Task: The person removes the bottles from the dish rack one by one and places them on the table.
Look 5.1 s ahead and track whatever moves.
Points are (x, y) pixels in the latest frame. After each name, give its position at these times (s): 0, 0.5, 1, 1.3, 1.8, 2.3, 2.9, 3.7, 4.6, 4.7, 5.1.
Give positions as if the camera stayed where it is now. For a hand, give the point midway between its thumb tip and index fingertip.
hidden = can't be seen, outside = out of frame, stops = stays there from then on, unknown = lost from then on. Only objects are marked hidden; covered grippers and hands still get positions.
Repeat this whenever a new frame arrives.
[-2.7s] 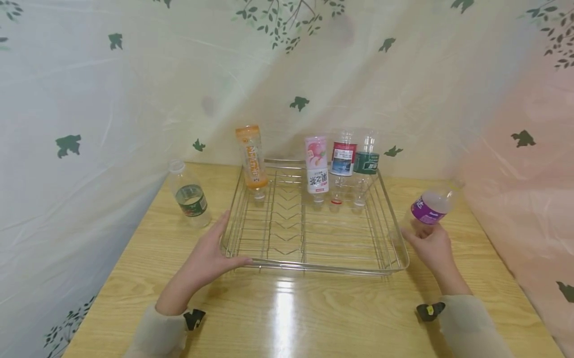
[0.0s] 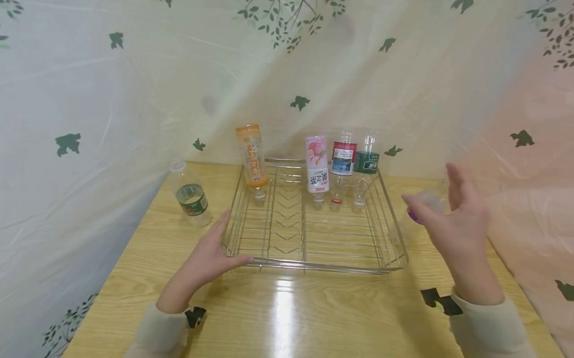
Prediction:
right hand: (428, 180) (382, 175) (346, 167) (330, 165) (304, 165) (283, 168) (265, 170) (258, 166) (250, 174) stops

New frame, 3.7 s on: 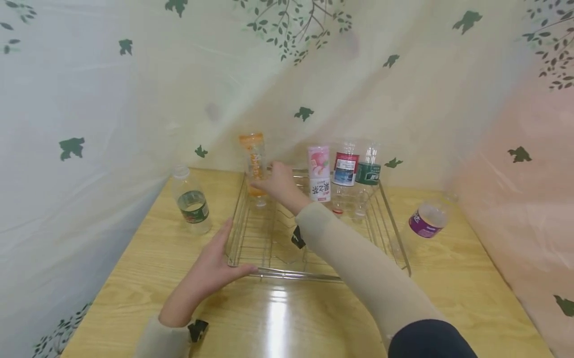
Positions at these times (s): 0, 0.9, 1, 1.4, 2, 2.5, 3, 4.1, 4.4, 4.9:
bottle with orange label: (256, 169) (254, 170) (253, 169) (254, 168) (259, 162) (260, 158) (268, 165) (285, 186) (291, 194) (297, 203)
right hand: (261, 173) (253, 181) (254, 181) (254, 180) (257, 175) (261, 173) (268, 182) (292, 204) (301, 210) (309, 217)

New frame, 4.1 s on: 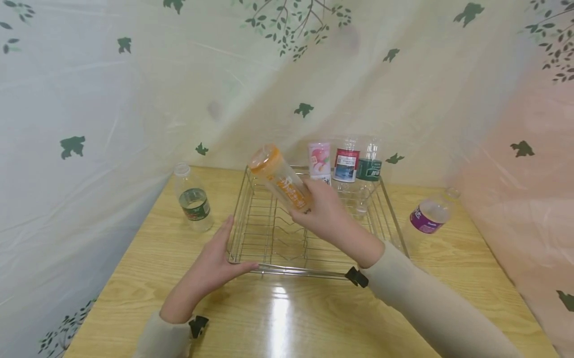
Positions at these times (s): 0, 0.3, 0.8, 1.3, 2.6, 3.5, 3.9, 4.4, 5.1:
bottle with orange label: (285, 183) (291, 191) (297, 199) (304, 205) (301, 238) (300, 243) (298, 244) (282, 231) (267, 226)
left hand: (247, 238) (247, 238) (248, 239) (246, 237) (285, 232) (284, 254) (281, 251) (266, 240) (251, 235)
right hand: (293, 201) (301, 207) (309, 214) (316, 216) (321, 240) (313, 248) (311, 242) (341, 227) (378, 234)

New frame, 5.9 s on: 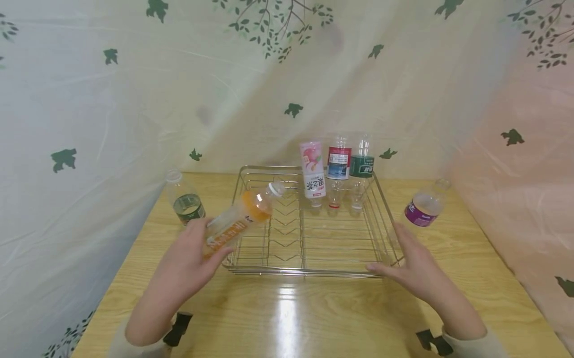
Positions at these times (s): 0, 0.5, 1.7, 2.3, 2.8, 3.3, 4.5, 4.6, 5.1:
bottle with orange label: (235, 221) (214, 215) (176, 222) (178, 228) (181, 231) (181, 233) stops
left hand: (224, 235) (207, 231) (181, 235) (183, 242) (185, 246) (187, 246) (171, 221) unknown

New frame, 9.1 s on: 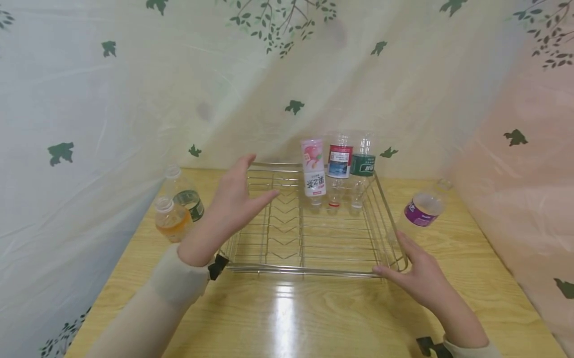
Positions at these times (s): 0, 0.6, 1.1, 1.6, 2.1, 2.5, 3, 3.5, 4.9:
left hand: (268, 172) (279, 168) (289, 167) (299, 167) (306, 166) (310, 168) (313, 172) (317, 174) (319, 172)

